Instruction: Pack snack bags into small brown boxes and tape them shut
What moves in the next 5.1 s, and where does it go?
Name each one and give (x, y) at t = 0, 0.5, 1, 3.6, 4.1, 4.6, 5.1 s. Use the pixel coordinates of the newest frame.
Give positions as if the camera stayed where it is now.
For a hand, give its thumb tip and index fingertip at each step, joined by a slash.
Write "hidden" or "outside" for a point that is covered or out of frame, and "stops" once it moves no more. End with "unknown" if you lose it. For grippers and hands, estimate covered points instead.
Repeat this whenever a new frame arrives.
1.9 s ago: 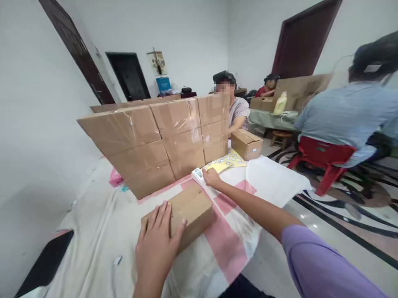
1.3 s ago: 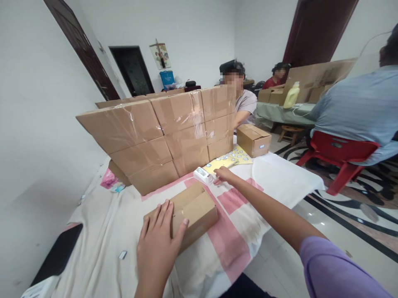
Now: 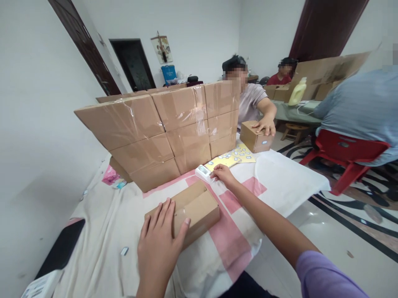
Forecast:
small brown cardboard box: (187, 215) (188, 210) (189, 212) hidden (194, 225) (186, 224) (189, 216)
right hand: (213, 173)/(215, 169) (214, 175)/(217, 173) (213, 180)/(218, 176) (212, 176)/(216, 174) (208, 191)/(210, 189) (196, 197)/(186, 194) (196, 198)/(186, 193)

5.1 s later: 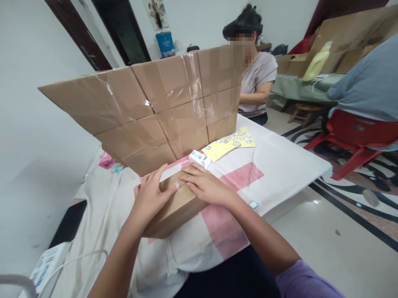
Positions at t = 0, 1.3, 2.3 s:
small brown cardboard box: (175, 204) (262, 119) (257, 114)
left hand: (176, 182)/(172, 172) (180, 204)/(176, 203) (108, 160)/(103, 159)
right hand: (187, 184)/(177, 180) (264, 121)/(274, 112) (103, 159)/(102, 141)

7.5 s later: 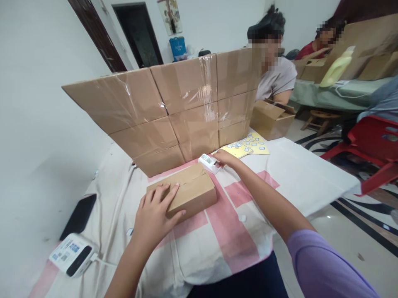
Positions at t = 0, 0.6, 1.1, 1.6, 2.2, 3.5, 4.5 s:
small brown cardboard box: (185, 192) (184, 192) (185, 191) (186, 191) (183, 205) (184, 200) (185, 195)
left hand: (180, 207)/(177, 185) (181, 207)/(176, 185) (181, 207)/(176, 185) (181, 207)/(177, 185) (192, 196)/(189, 180) (191, 176)/(193, 163) (190, 173)/(193, 165)

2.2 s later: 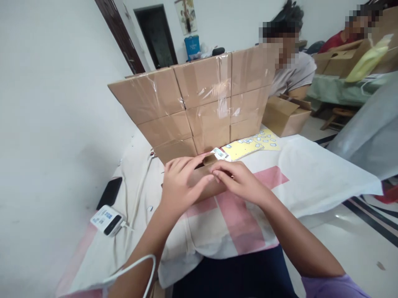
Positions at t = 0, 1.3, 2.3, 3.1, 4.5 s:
left hand: (207, 174)/(204, 161) (204, 163)/(206, 153) (203, 161)/(206, 155) (205, 170)/(208, 161) (205, 171)/(207, 162)
right hand: (215, 172)/(212, 177) (211, 166)/(201, 157) (244, 140)/(242, 142) (224, 183)/(226, 183) (223, 202)/(217, 159)

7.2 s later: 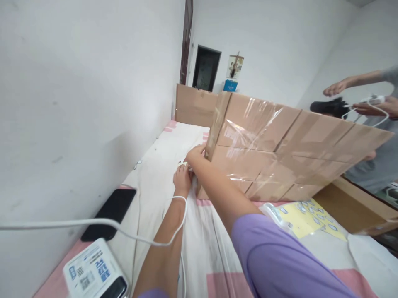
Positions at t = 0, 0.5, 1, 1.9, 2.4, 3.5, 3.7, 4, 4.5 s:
small brown cardboard box: hidden hidden (184, 145) outside outside outside outside outside (303, 277)
white and yellow snack bag: (185, 166) (183, 158) (167, 154) hidden outside outside outside outside outside
left hand: (194, 171)/(190, 166) (185, 166)/(179, 162) (175, 161)/(169, 158) unknown

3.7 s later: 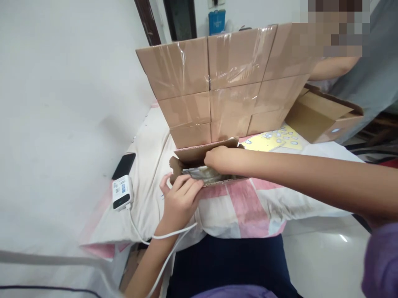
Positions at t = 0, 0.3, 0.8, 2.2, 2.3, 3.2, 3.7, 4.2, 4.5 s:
left hand: (200, 186)/(202, 186) (198, 186)/(197, 184) (196, 161)/(193, 141) (210, 177)/(204, 158) stops
right hand: (205, 167)/(203, 167) (258, 153)/(241, 157) (230, 159)/(236, 130) (245, 146)/(247, 147) (246, 146)/(249, 148) (243, 148)/(247, 153) (243, 149)/(249, 155) (241, 153)/(247, 156) (250, 144)/(254, 150)

